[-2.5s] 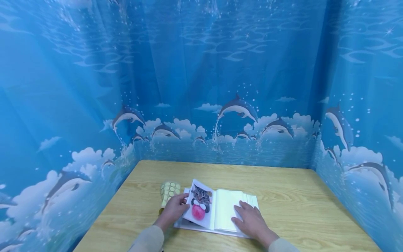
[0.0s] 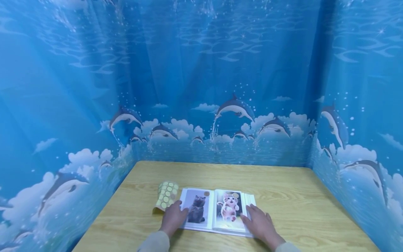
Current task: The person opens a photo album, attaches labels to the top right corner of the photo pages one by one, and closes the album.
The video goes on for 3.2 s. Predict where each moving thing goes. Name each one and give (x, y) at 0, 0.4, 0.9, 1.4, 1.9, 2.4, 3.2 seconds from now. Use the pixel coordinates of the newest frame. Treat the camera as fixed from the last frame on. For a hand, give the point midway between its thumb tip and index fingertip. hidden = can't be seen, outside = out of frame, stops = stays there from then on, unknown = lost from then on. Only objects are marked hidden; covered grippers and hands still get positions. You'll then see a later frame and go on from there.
white photo album: (215, 211) (215, 212) (215, 211) (217, 210) (220, 210) (229, 211) hidden
left hand: (183, 206) (180, 204) (178, 202) (182, 200) (194, 192) (212, 191) unknown

